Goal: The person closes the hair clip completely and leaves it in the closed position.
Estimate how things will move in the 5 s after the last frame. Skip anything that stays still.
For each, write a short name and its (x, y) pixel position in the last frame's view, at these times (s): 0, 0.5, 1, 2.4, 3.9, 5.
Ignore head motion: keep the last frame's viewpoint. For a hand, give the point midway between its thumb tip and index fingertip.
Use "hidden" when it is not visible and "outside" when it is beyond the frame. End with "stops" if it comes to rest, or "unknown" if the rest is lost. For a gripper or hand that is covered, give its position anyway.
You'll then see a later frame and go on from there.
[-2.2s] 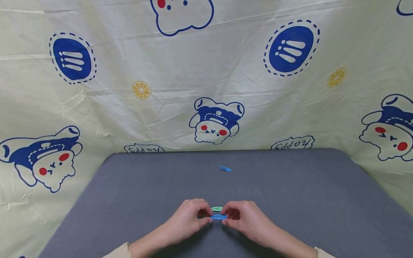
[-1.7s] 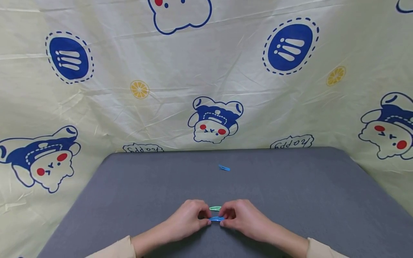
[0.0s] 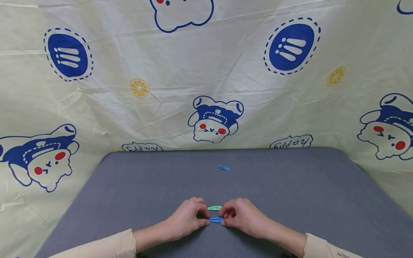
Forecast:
left hand: (218, 219) (214, 202) (214, 182) (222, 167) (218, 168) (215, 171)
right hand: (227, 219) (233, 204) (236, 186) (235, 166) (234, 168) (236, 174)

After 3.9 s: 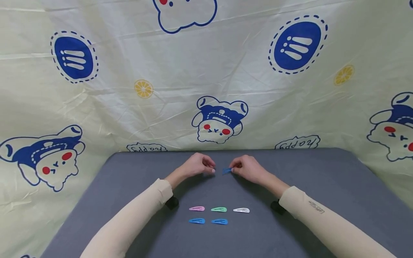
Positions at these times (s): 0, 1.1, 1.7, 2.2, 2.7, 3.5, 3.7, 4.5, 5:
blue snap hair clip: (228, 171) (230, 174) (228, 185) (229, 195) (229, 206) (230, 213) (229, 212) (229, 215) (229, 218)
left hand: (222, 168) (219, 172) (220, 186) (224, 195) (227, 206) (233, 213) (233, 213) (232, 217) (232, 218)
right hand: (238, 169) (240, 175) (238, 186) (240, 196) (242, 205) (241, 214) (240, 212) (240, 214) (240, 216)

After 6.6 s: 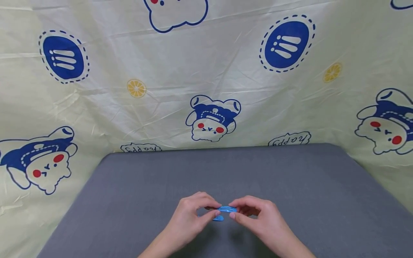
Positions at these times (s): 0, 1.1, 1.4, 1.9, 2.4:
blue snap hair clip: (228, 209) (243, 211) (245, 211) (241, 213) (241, 215)
left hand: (230, 210) (243, 212) (244, 213) (241, 215) (241, 217)
right hand: (236, 208) (251, 211) (253, 211) (250, 214) (249, 214)

